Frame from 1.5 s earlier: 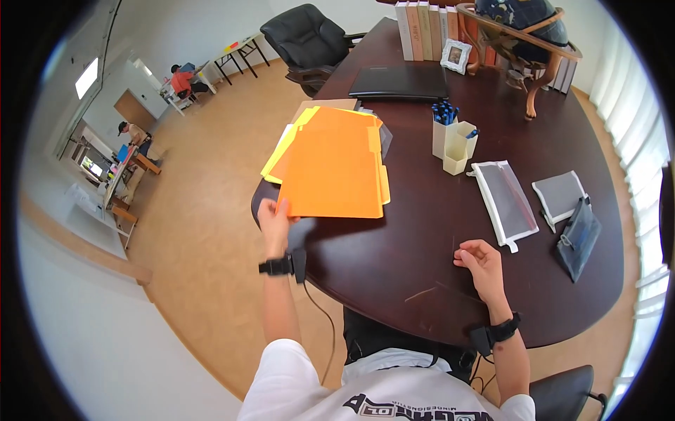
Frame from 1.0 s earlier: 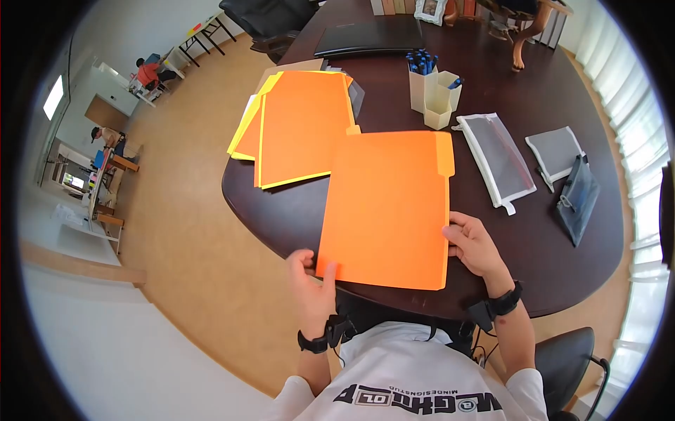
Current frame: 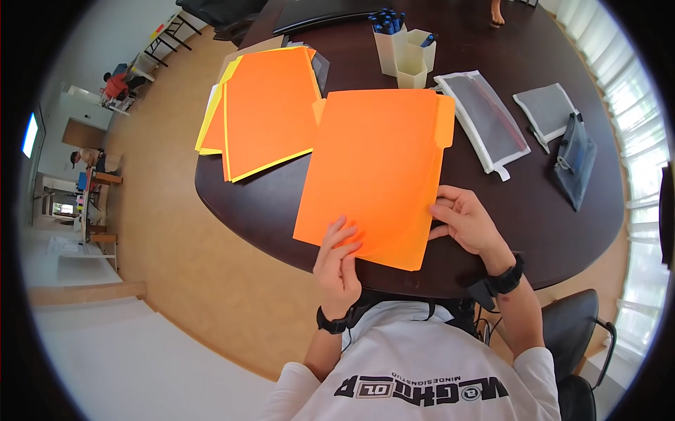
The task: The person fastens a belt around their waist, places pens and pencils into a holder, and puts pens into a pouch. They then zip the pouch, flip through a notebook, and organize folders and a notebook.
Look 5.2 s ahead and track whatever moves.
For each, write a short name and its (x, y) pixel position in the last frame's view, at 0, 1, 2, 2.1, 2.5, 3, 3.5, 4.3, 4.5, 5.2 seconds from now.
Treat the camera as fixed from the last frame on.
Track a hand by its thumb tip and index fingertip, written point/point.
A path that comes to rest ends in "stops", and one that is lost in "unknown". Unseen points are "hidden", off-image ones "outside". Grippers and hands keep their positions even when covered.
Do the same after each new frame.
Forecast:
orange file folder: (373, 177) (325, 183) (321, 181) (321, 179) (326, 175) (323, 177) (340, 172) (327, 168) stops
left hand: (352, 254)/(354, 240) (259, 237)/(256, 231) (260, 237)/(253, 230) (260, 238)/(253, 231) (261, 238)/(253, 231) (264, 240)/(257, 233) (304, 238)/(298, 236) (301, 238)/(295, 234) (302, 239)/(296, 234) (315, 238)/(303, 231)
right hand: (431, 205)/(417, 197) (448, 202)/(440, 183) (445, 201)/(439, 181) (445, 201)/(438, 182) (446, 202)/(441, 182) (444, 200)/(441, 178) (446, 202)/(441, 179) (448, 200)/(446, 171) (449, 200)/(449, 168) (449, 198)/(450, 165)

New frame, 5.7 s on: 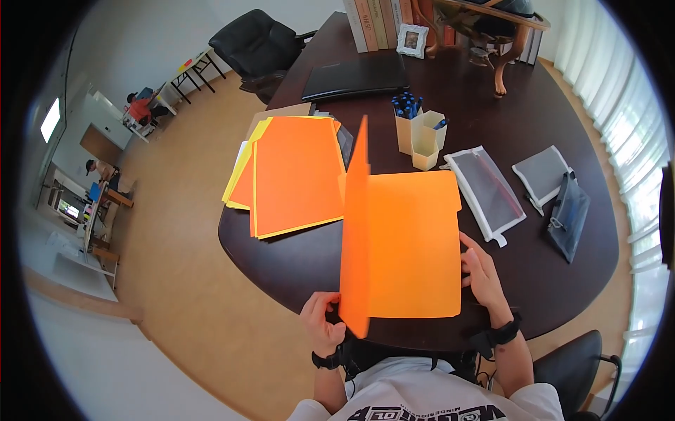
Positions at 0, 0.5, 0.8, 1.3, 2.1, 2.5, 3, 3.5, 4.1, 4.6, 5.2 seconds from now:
orange file folder: (399, 242) (398, 245) (399, 244) (398, 245) (397, 249) (398, 248) (417, 229) (422, 231) (415, 248) (455, 191) (455, 190)
orange file folder: (299, 176) (299, 176) (299, 176) (299, 176) (298, 184) (297, 184) (303, 184) (301, 190) (338, 209) (393, 249) (341, 244)
left hand: (347, 316)/(335, 297) (337, 295)/(335, 295) (338, 293)/(336, 294) (340, 227)/(316, 200) (345, 219)/(329, 198) (313, 208)/(312, 201) (292, 212)/(295, 193) (325, 238)/(322, 226) (347, 278)/(345, 274) (377, 314)/(375, 307) (291, 298)/(272, 291)
right hand: (467, 249)/(457, 233) (448, 273)/(455, 233) (448, 273)/(455, 233) (449, 272)/(455, 235) (449, 272)/(455, 236) (451, 270)/(459, 234) (467, 258)/(471, 233) (474, 256)/(476, 235) (450, 267)/(451, 247) stops

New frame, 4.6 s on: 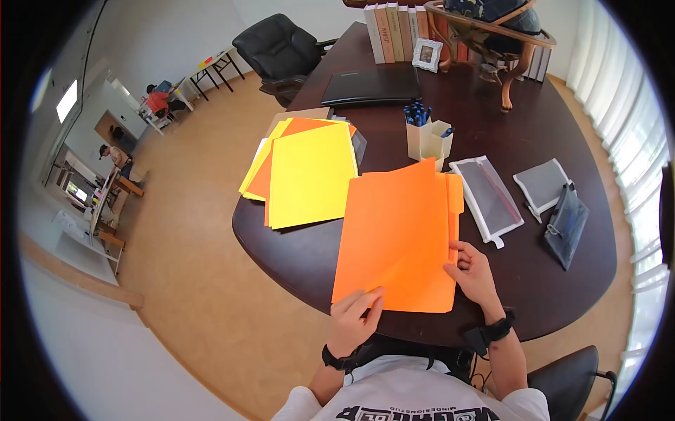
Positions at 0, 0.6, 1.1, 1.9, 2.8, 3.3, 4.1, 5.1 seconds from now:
orange file folder: (397, 238) (350, 232) (348, 237) (348, 238) (346, 239) (388, 238) (395, 241) (403, 239)
left hand: (378, 300)/(377, 291) (298, 282)/(280, 275) (304, 279)/(294, 274) (287, 288)/(287, 277) (294, 292)/(298, 283) (332, 284)/(337, 286) (346, 278)/(343, 277) (308, 241)/(301, 225)
right hand: (447, 264)/(449, 247) (449, 265)/(452, 246) (449, 264)/(451, 244) (453, 259)/(453, 240) (453, 258)/(454, 239) (463, 246)/(455, 239) (446, 264)/(456, 234) (448, 265)/(460, 230)

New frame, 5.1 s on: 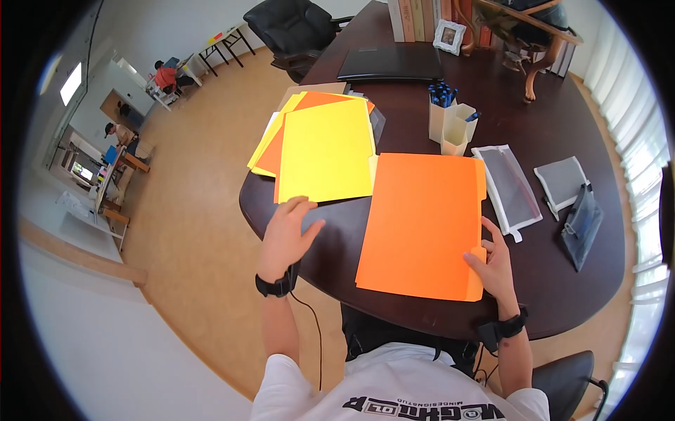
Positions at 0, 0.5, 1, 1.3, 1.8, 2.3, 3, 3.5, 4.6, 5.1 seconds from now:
orange file folder: (424, 225) (423, 223) (422, 228) (421, 230) (445, 281) (373, 185) (460, 290) hidden hidden hidden
yellow file folder: (327, 151) (327, 145) (301, 128) (359, 156) (422, 207) (427, 229) (430, 223) (433, 226) (375, 219) (374, 219)
left hand: (321, 222)/(315, 204) (320, 194)/(319, 182) (280, 186)/(278, 181) (327, 231)/(325, 218) (384, 283)/(388, 272) (399, 293)/(395, 277) (399, 290)/(400, 284) (399, 293)/(398, 285) (324, 273)/(320, 265) (325, 273)/(325, 267)
right hand: (467, 255)/(481, 219) (466, 257)/(475, 225) (466, 258)/(470, 235) (466, 257)/(468, 243) (484, 237)/(469, 242) (485, 238)/(468, 246) (483, 247)/(470, 254) (478, 253)/(475, 263) (473, 246)/(472, 248) (473, 246)/(471, 248)

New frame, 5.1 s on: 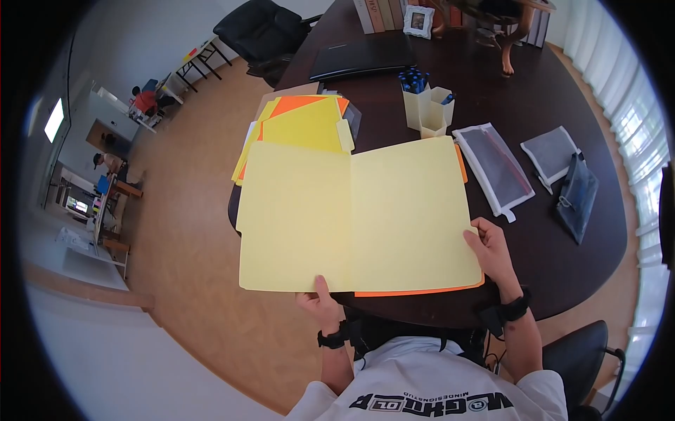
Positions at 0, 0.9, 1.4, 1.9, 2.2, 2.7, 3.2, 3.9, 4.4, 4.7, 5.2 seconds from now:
yellow file folder: (355, 218) (355, 222) (409, 220) (408, 221) (409, 220) (413, 226) (412, 227) (445, 280) hidden hidden hidden
yellow file folder: (306, 126) (306, 126) (306, 126) (306, 126) (306, 126) (297, 153) (295, 154) (395, 213) (410, 223) (415, 222) (469, 261)
orange file folder: hidden hidden hidden hidden hidden hidden (297, 157) (297, 157) (297, 157) (291, 147) (395, 220)
left hand: (317, 277)/(317, 271) (340, 292)/(335, 276) (362, 286)/(353, 277) (356, 280)/(351, 278) (315, 243)/(308, 237) (308, 198)/(306, 187) (301, 195)/(300, 193) (387, 281)/(388, 268) (314, 210)/(304, 183) (293, 195)/(290, 179) (395, 288)/(398, 262)
right hand: (464, 232)/(463, 234) (468, 228)/(464, 235) (465, 234)/(466, 212) (462, 239)/(461, 222) (464, 239)/(462, 226) (470, 243)/(467, 232) (467, 247)/(463, 239) (475, 224)/(460, 219) (463, 242)/(468, 207) (468, 241)/(471, 206) (467, 234)/(467, 208)

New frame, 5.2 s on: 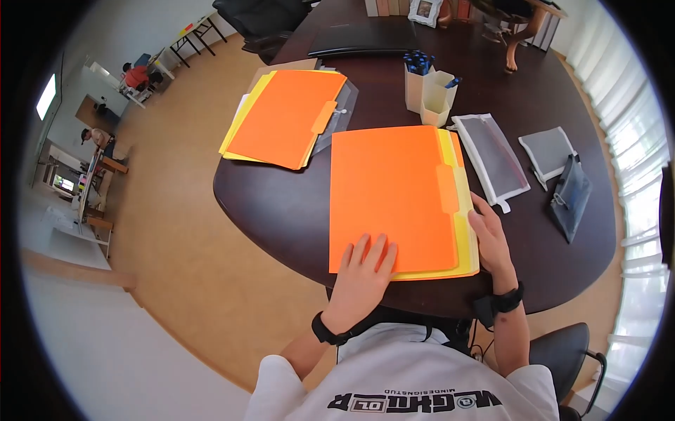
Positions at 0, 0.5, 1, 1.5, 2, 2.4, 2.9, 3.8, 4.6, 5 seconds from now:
orange file folder: (392, 198) (409, 201) (404, 205) (403, 205) (461, 253) hidden hidden hidden hidden hidden
orange file folder: (287, 118) (287, 118) (287, 118) (290, 125) (395, 206) (397, 208) (396, 208) (456, 216) (383, 177) (349, 160)
yellow file folder: hidden hidden hidden (280, 121) (280, 121) (280, 121) (280, 121) (378, 197) (408, 207) (409, 208)
left hand: (386, 271)/(390, 244) (398, 283)/(408, 257) (298, 187)/(297, 157) (277, 170)/(275, 163) (380, 281)/(385, 267) (403, 285)/(408, 270) (295, 179)/(287, 152) (369, 269)/(374, 247) (409, 287)/(407, 265) unknown

